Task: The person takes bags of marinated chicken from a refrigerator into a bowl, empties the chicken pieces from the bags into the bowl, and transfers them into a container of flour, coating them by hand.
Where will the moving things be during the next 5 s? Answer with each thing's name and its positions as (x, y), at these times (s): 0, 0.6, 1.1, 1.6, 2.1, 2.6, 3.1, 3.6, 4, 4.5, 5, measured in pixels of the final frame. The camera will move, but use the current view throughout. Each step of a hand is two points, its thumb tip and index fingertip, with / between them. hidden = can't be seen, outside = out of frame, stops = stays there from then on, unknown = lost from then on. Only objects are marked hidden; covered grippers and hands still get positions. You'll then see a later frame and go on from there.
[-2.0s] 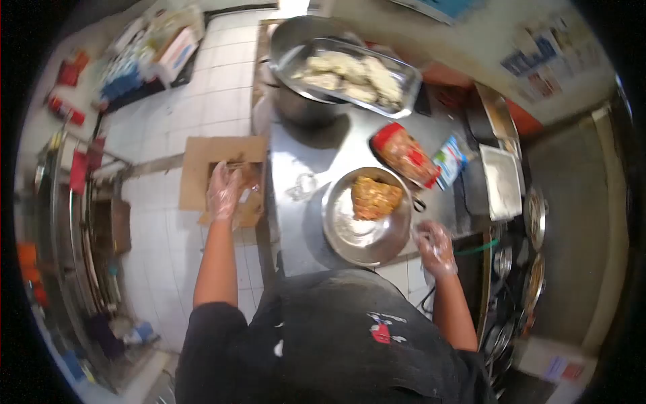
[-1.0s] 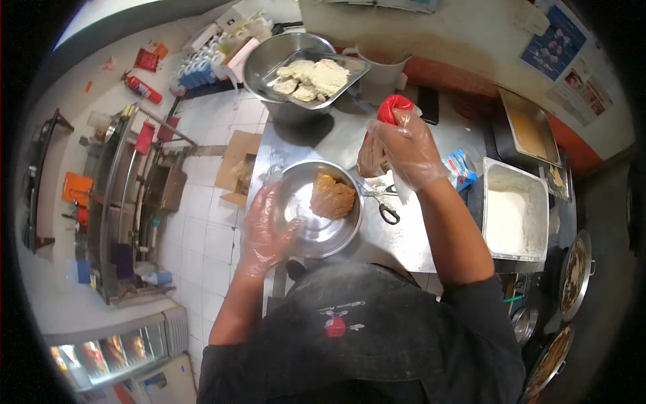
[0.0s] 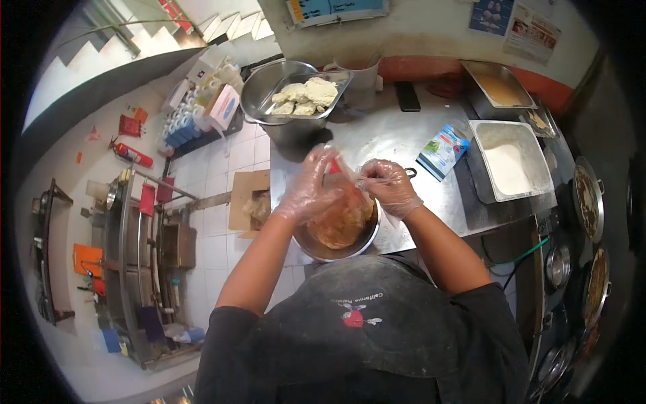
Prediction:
red and clear bag of marinated chicken: (339, 207) (331, 216) (338, 212) (345, 211) (326, 205) (325, 209) (329, 211) (333, 209) (338, 214) (333, 217) (332, 215)
black-handled scissors: (408, 173) (399, 188) (411, 199) (360, 180) (360, 171) (360, 170) (365, 184) (409, 189) (379, 207) (366, 214) (408, 184)
left hand: (340, 191)/(336, 150) (327, 198)/(328, 192) (338, 186)/(338, 180) (347, 184)/(345, 179) (315, 194)/(307, 178) (309, 204)/(308, 202) (298, 198)/(300, 186) (339, 187)/(338, 181) (346, 197)/(349, 190) (361, 195)/(360, 190) (276, 161)/(282, 160)
right hand: (357, 185)/(360, 183) (407, 184)/(407, 181) (424, 213)/(422, 210) (367, 208)/(366, 183) (347, 196)/(351, 172) (347, 197)/(350, 180) (350, 208)/(349, 192) (413, 222)/(408, 182) (397, 219)/(378, 198) (374, 219)/(368, 205) (416, 196)/(414, 180)

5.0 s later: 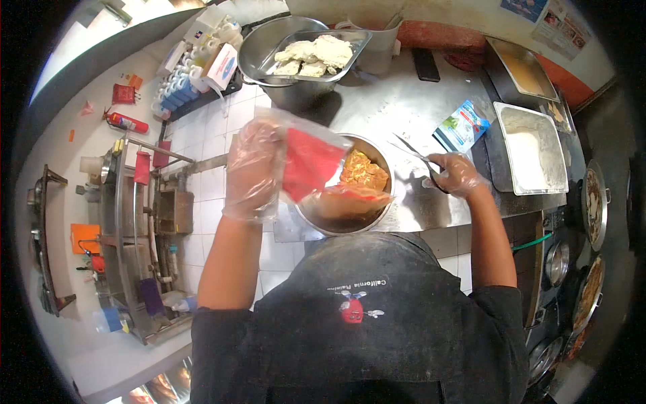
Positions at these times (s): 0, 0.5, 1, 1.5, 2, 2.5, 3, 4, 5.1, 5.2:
red and clear bag of marinated chicken: (345, 202) (345, 203) (331, 202) (343, 213) (338, 214) (352, 213) (339, 181) (335, 203) (345, 179) (328, 190)
black-handled scissors: (424, 162) (431, 177) stops
red plastic bag top strip: (308, 162) (295, 167) (256, 173) (245, 201) (263, 176) stops
left hand: (278, 136)/(285, 134) (248, 154)/(246, 143) (220, 163)/(214, 156) (219, 199)/(221, 203) (227, 175)/(216, 179) (334, 224)/(334, 186) (330, 192)/(333, 175) (334, 191)/(326, 191) (341, 185)/(309, 169) (315, 201)/(298, 190)
right hand: (433, 178)/(432, 160) (382, 189)/(380, 173) (363, 209)/(376, 202) (387, 214)/(383, 208) (380, 225)/(378, 218) (396, 227)/(393, 199) (341, 208)/(343, 183) (338, 209)/(329, 200) (362, 219)/(343, 197) (358, 225)/(346, 207)

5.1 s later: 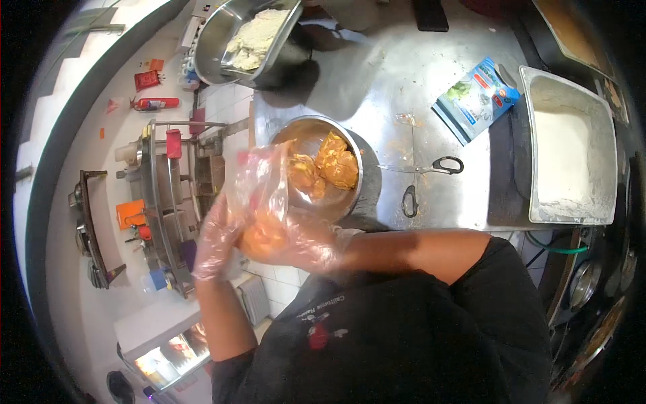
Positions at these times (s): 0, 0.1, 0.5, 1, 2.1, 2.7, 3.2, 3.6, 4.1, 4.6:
red and clear bag of marinated chicken: (260, 202) (256, 207) (263, 203) (240, 228) (208, 223) (209, 223) (193, 219) (209, 218) (203, 219) (202, 216)
marinated chicken piece: hidden hidden hidden (249, 201) (278, 181) (274, 187) (204, 196) (199, 192) (185, 208) hidden
clump of orange marinated chicken: (305, 176) (305, 176) (305, 176) (305, 176) (305, 176) (305, 176) (305, 176) (305, 176) (282, 176) (266, 177)
left hand: (246, 216)/(238, 187) (241, 221)/(242, 199) (237, 218)/(240, 205) (225, 233)/(236, 224) (195, 219)/(200, 210) (204, 225)/(206, 216) (193, 226)/(188, 217) (205, 227)/(204, 226) (207, 228)/(201, 230) (212, 239)/(188, 205)
right hand: (264, 251)/(250, 226) (276, 249)/(266, 229) (296, 238)/(283, 210) (252, 221)/(240, 193) (274, 191)/(280, 178) (268, 185)/(277, 167) (195, 205)/(208, 171) (191, 196)/(201, 167) (189, 221)/(181, 201) (271, 190)/(265, 167)

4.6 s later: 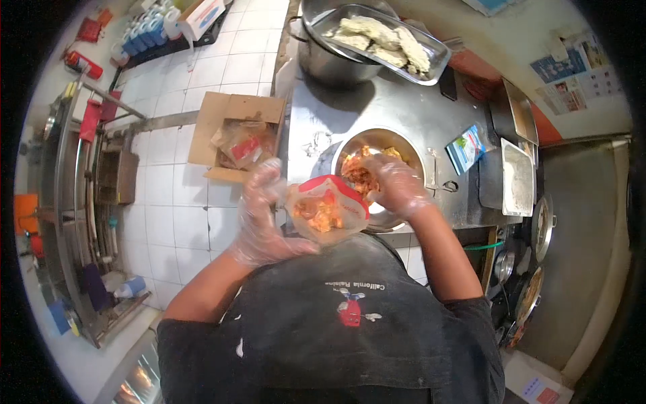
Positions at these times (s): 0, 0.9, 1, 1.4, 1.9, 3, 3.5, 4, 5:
red and clear bag of marinated chicken: (327, 209) (335, 210) (335, 210) (332, 212) (335, 210) (332, 213) (334, 212) (334, 213) (306, 216)
marinated chicken piece: hidden hidden hidden hidden hidden (374, 179) (375, 178) (390, 186) (409, 183)
clump of orange marinated chicken: (358, 174) (365, 176) (357, 175) (357, 175) (351, 176) (354, 187) stops
left hand: (321, 248)/(296, 187) (321, 218)/(320, 188) (320, 217)/(320, 188) (318, 220)/(321, 188) (319, 218)/(320, 190) (316, 220)/(315, 190) (313, 223)/(313, 188) (314, 220)/(312, 190) (300, 203)/(305, 195)
right hand: (373, 188)/(369, 163) (381, 199)/(382, 168) (373, 194)/(376, 169) (380, 185)/(381, 179) (366, 184)/(369, 179) (370, 176)/(369, 167) (366, 183)/(364, 168) (382, 197)/(381, 180) (403, 192)/(398, 174)

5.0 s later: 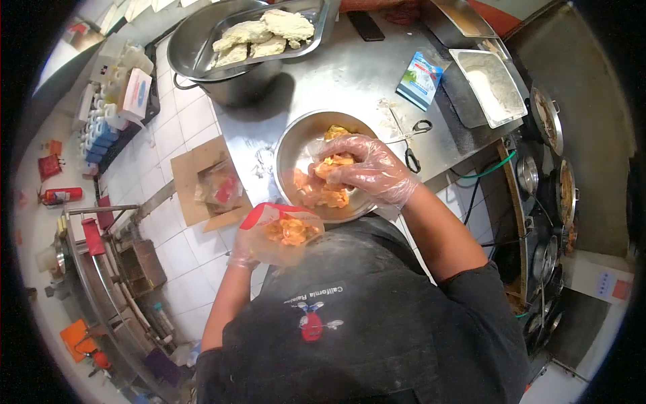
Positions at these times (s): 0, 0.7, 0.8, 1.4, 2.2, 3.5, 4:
red and clear bag of marinated chicken: (283, 232) (287, 231) (290, 229) (278, 230) (272, 289) outside outside
marinated chicken piece: (334, 165) (334, 172) (322, 197) hidden hidden hidden hidden
left hand: (270, 225)/(272, 214) (279, 223)/(281, 212) (283, 226)/(282, 212) (284, 242)/(271, 209) (223, 290)/(246, 283) outside outside
right hand: (330, 178)/(319, 161) (323, 190)/(318, 164) (317, 216)/(303, 187) (316, 228)/(302, 200) (306, 283)/(277, 257) outside outside

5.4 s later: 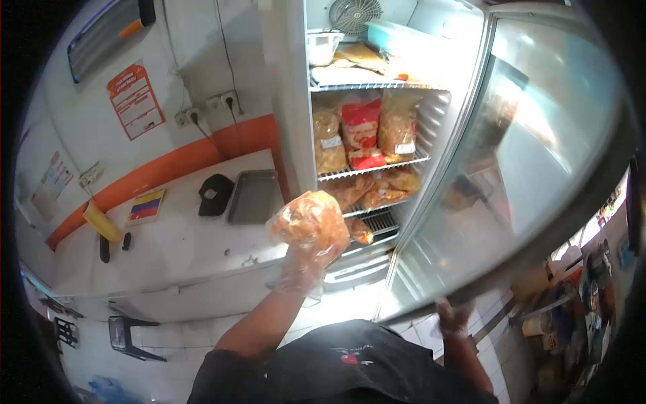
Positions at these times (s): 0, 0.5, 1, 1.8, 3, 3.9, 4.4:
red and clear bag of marinated chicken: (308, 220) (384, 29) (425, 18) (430, 20) hidden hidden hidden
glass refrigerator door: (505, 172) (527, 164) (537, 173) (530, 165) (491, 245) hidden hidden
left hand: (311, 236)/(311, 218) (394, 44)/(374, 14) (411, 24)/(405, 20) (413, 255)/(419, 238) (503, 343)/(497, 338) (596, 306)/(588, 307) (598, 309)/(596, 309)
right hand: (435, 300)/(457, 279) (515, 303)/(523, 284) (513, 291)/(520, 286) (424, 324)/(443, 292) outside outside unknown

